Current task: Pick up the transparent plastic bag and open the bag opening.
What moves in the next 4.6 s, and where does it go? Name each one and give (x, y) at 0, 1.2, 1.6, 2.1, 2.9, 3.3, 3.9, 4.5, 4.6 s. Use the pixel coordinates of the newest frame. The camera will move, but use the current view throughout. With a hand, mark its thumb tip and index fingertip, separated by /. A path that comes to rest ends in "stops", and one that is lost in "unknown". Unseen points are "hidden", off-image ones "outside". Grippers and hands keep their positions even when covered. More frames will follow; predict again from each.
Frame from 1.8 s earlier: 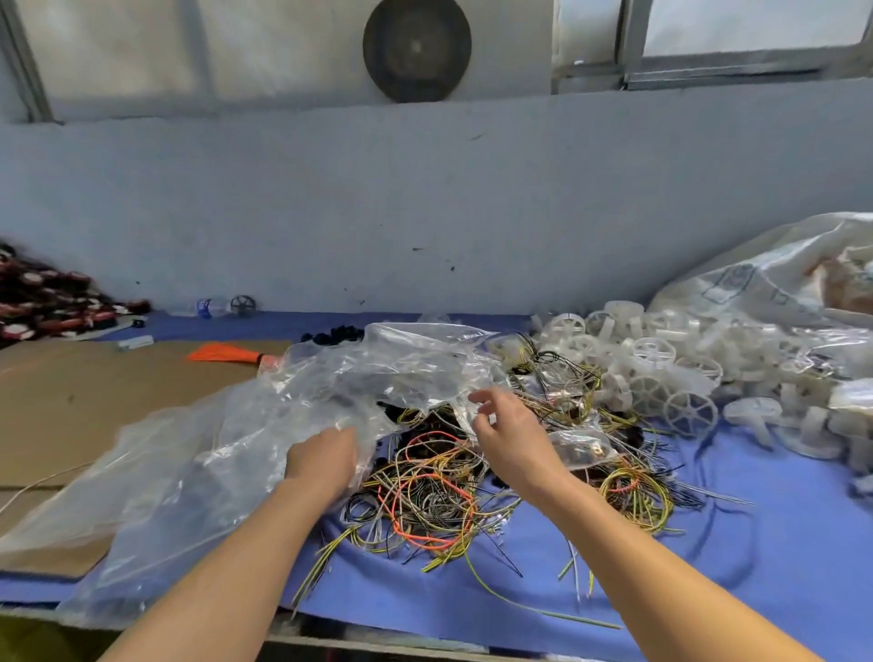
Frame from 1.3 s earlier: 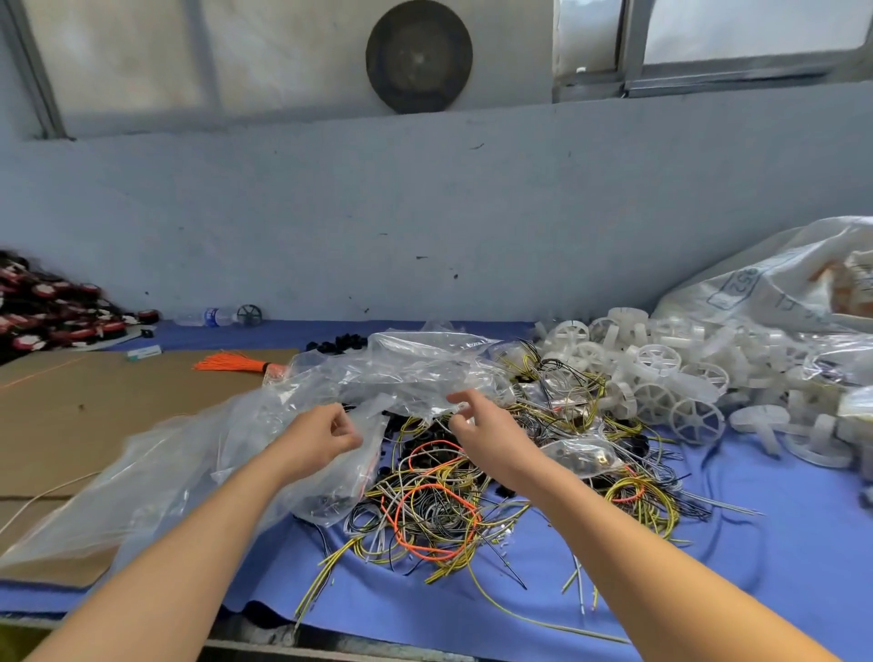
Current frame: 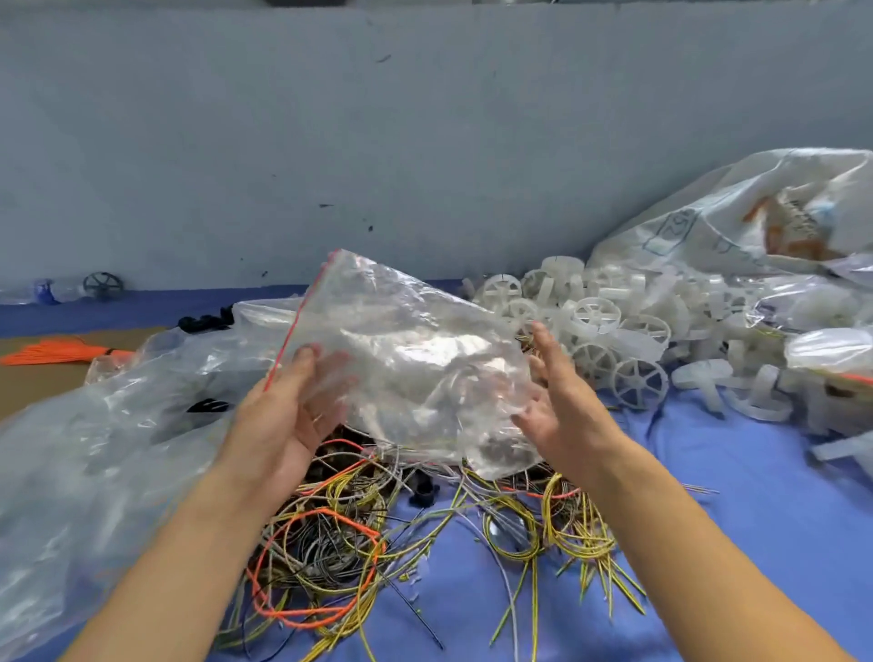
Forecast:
clear zip bag with red seal: (406, 366) (394, 366) (400, 353) (414, 389) (445, 398) (480, 426) (607, 499) (648, 490) (654, 493)
left hand: (313, 351)/(325, 344) (311, 403)/(323, 400) (312, 397)/(324, 390) (321, 386)/(350, 392) (335, 377)/(358, 389) (373, 404)/(387, 425) (522, 481)/(523, 505) (562, 453)/(572, 477) (560, 454)/(576, 478)
right hand: (527, 327)/(500, 351) (489, 397)/(489, 388) (525, 386)/(521, 391) (547, 383)/(531, 384) (559, 359)/(540, 376) (583, 361)/(566, 373) (656, 378)/(650, 366) (560, 425)/(555, 442) (562, 429)/(554, 445)

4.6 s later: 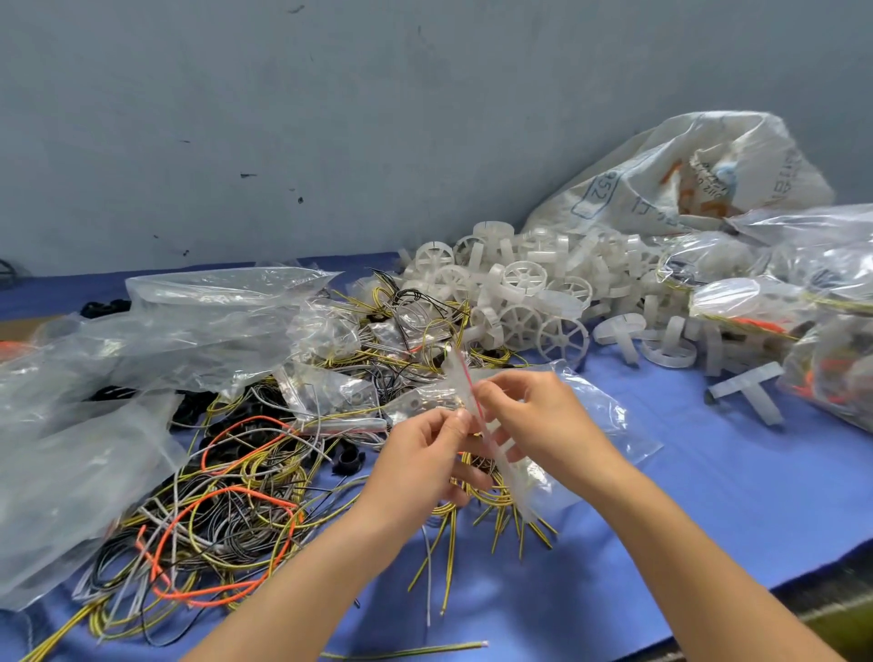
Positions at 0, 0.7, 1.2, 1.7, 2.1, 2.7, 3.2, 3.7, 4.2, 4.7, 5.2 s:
clear zip bag with red seal: (559, 437) (537, 420) (494, 404) (518, 379) (530, 400) (502, 403) (465, 407) (480, 422) (469, 419) (505, 378) (480, 400)
coiled yellow cable: (472, 469) (472, 469) (472, 469) (486, 451) (408, 435) (332, 436) (355, 432) (466, 446) (417, 458) (484, 444) (463, 448)
left hand: (472, 409)/(489, 430) (450, 408)/(468, 420) (427, 413)/(435, 430) (474, 456)/(457, 464) (383, 411)/(382, 417) (317, 394)/(320, 404) (357, 401)/(366, 401) (432, 434)/(445, 437) (281, 402)/(301, 408) (438, 463)/(456, 448) (415, 491)/(418, 478)
right hand: (476, 385)/(470, 402) (445, 419)/(441, 385) (520, 363)/(507, 358) (523, 360)/(523, 348) (510, 387)/(493, 375) (444, 402)/(431, 383) (398, 418)/(387, 401) (395, 412)/(378, 391) (438, 385)/(423, 370) (516, 333)/(500, 318) (474, 357)/(457, 347)

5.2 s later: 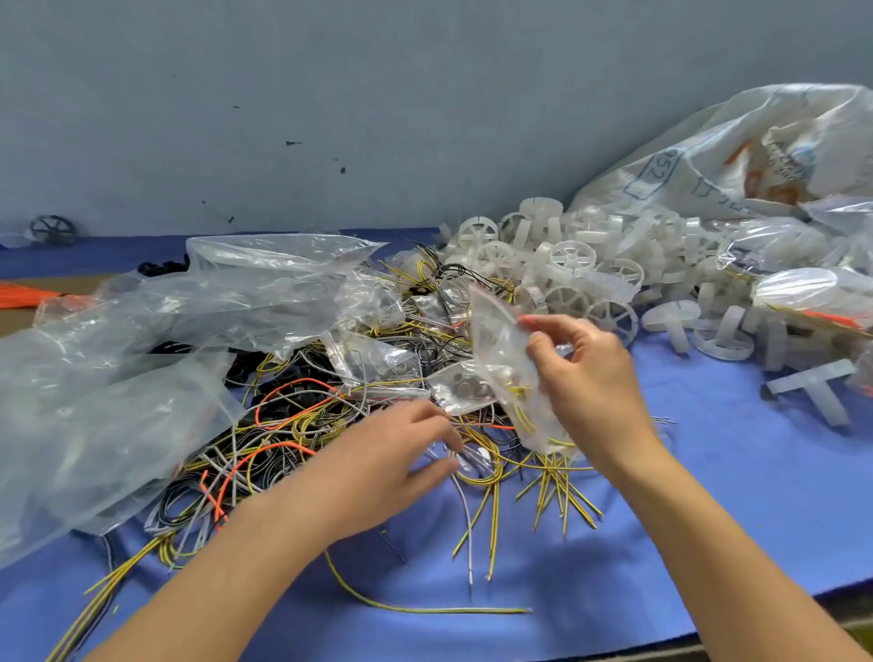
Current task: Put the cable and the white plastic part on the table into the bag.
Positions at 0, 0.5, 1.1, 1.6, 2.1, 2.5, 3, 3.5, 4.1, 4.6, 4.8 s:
clear zip bag with red seal: (532, 375) (533, 411) (523, 415) (533, 403) (568, 386) (579, 378) (582, 375) (591, 370) (597, 374) (574, 383) (560, 401)
coiled yellow cable: (535, 416) (552, 435) (549, 438) (565, 432) (579, 426) (599, 420) (601, 421) (608, 419) (615, 421) (606, 430) (583, 433)
coiled black cable: hidden hidden hidden hidden hidden hidden hidden hidden (510, 405) (384, 325) (409, 316)
left hand: (461, 460)/(463, 448) (279, 420)/(298, 422) (267, 441)/(266, 452) (338, 354)/(359, 348) (453, 318)/(465, 317) (429, 289)/(434, 275) (420, 286)/(435, 285) (485, 424)/(499, 428) (518, 395)/(526, 390) (398, 293)/(405, 293) (416, 287)/(433, 293)
right hand: (529, 332)/(511, 321) (431, 392)/(420, 378) (429, 398)/(414, 383) (485, 362)/(472, 350) (564, 329)/(549, 343) (570, 316)/(556, 331) (575, 313)/(563, 329) (590, 306)/(578, 325) (592, 312)/(577, 329) (560, 318)/(546, 331) (522, 338)/(503, 347)

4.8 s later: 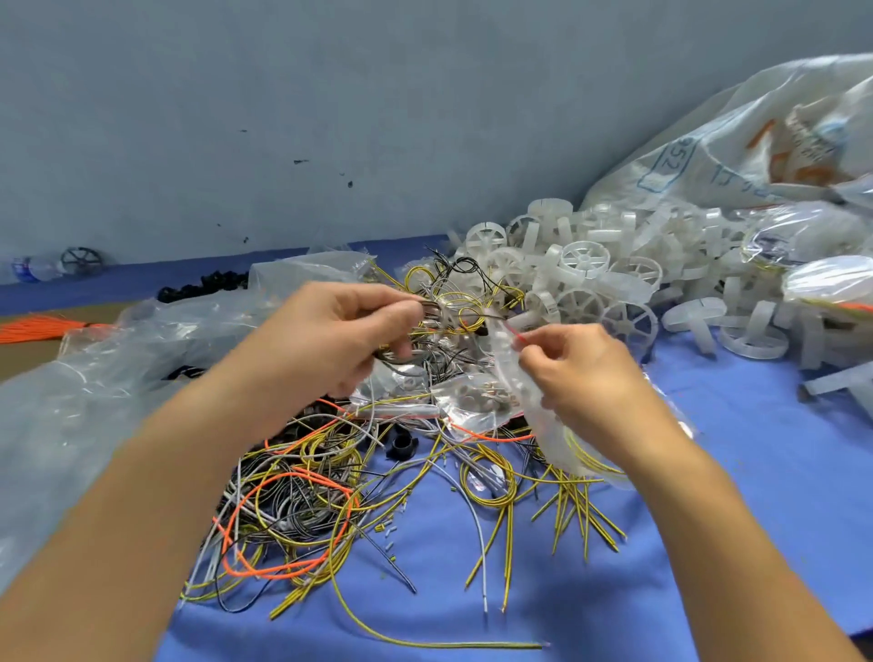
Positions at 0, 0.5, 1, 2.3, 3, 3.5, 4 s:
clear zip bag with red seal: (573, 416) (577, 427) (578, 422) (555, 424) (527, 422) (596, 401) (564, 421)
coiled yellow cable: (597, 450) (598, 451) (599, 451) (585, 451) (557, 491) (603, 458) (611, 469)
coiled black cable: (406, 336) (433, 392) hidden hidden hidden hidden hidden
large crumpled clear plastic bag: (266, 300) (266, 300) (266, 300) (111, 268) (175, 308) stops
left hand: (412, 306)/(430, 310) (425, 371)/(426, 390) (477, 401)/(495, 393) (83, 297)/(102, 291) (304, 382)/(330, 373) (320, 386)/(318, 383) (279, 353)/(282, 342)
right hand: (528, 350)/(510, 360) (503, 379)/(488, 369) (454, 382)/(448, 374) (441, 369)/(430, 373) (476, 356)/(457, 358) (570, 310)/(553, 309) (516, 342)/(497, 336)

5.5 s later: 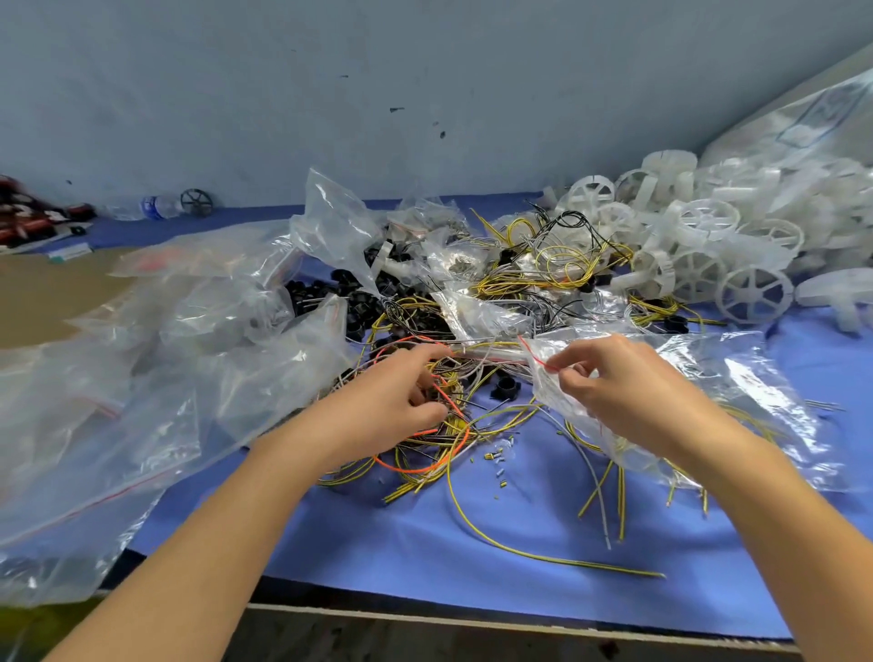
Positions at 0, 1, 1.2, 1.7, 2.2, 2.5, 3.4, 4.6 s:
coiled yellow cable: (737, 434) (740, 432) (740, 431) (742, 431) (744, 431) (742, 435) (743, 432) (696, 449)
thin white cable: hidden hidden (414, 410) (390, 305) (369, 300) (359, 307) (390, 315) (524, 361)
left hand: (447, 406)/(453, 350) (415, 405)/(399, 395) (413, 406)/(395, 419) (375, 296)/(364, 303) (357, 291)/(356, 301) (344, 290)/(352, 299) (379, 314)/(374, 321) (528, 335)/(520, 339)
right hand: (563, 369)/(540, 368) (563, 372)/(541, 371) (563, 371)/(540, 369) (572, 369)/(548, 363) (575, 364)/(552, 361) (578, 364)/(554, 360) (578, 363)/(554, 358) (532, 362)/(527, 348)

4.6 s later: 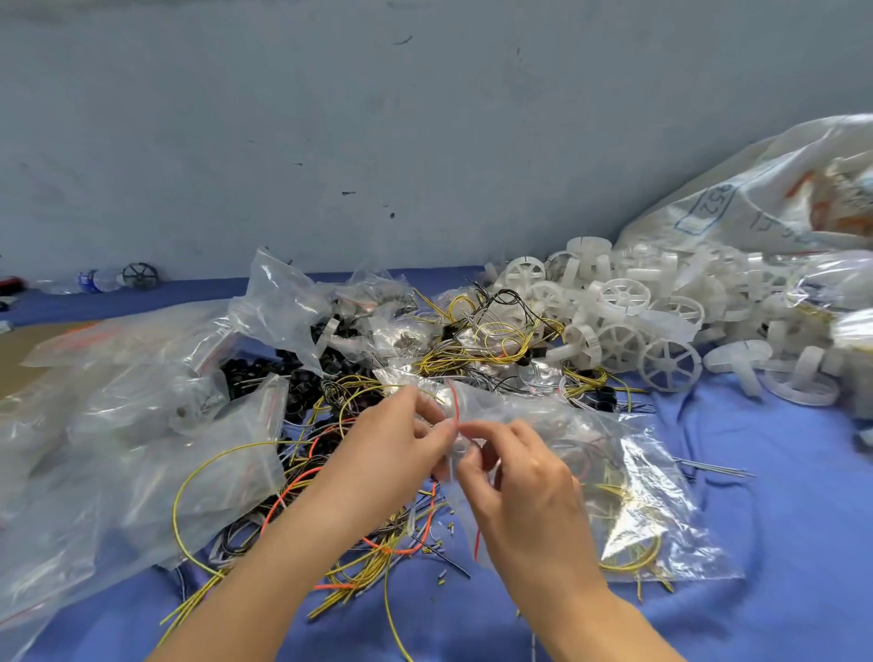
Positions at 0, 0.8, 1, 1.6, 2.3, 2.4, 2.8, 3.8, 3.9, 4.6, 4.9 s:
clear zip bag with red seal: (593, 485) (592, 492) (589, 495) (553, 493) (540, 497) (540, 493) (545, 500) (541, 517) stops
coiled yellow cable: (621, 532) (614, 531) (619, 528) (568, 552) (579, 547) (578, 545) (592, 535) stops
thin white cable: (456, 448) hidden hidden (434, 473) hidden hidden hidden hidden hidden hidden hidden
small clear bag of metal parts: (404, 337) (404, 337) (404, 337) (404, 337) (404, 337) (404, 337) (404, 337) (404, 337) (409, 337) (397, 290) (478, 327)
right hand: (461, 449)/(455, 436) (443, 457)/(420, 446) (454, 455)/(430, 446) (480, 420)/(461, 431) (474, 442)/(455, 463) (479, 440)/(457, 461) (546, 406)/(490, 424) (507, 401)/(470, 409) (510, 401)/(472, 407) (497, 360)/(490, 330) (471, 349)/(467, 318)

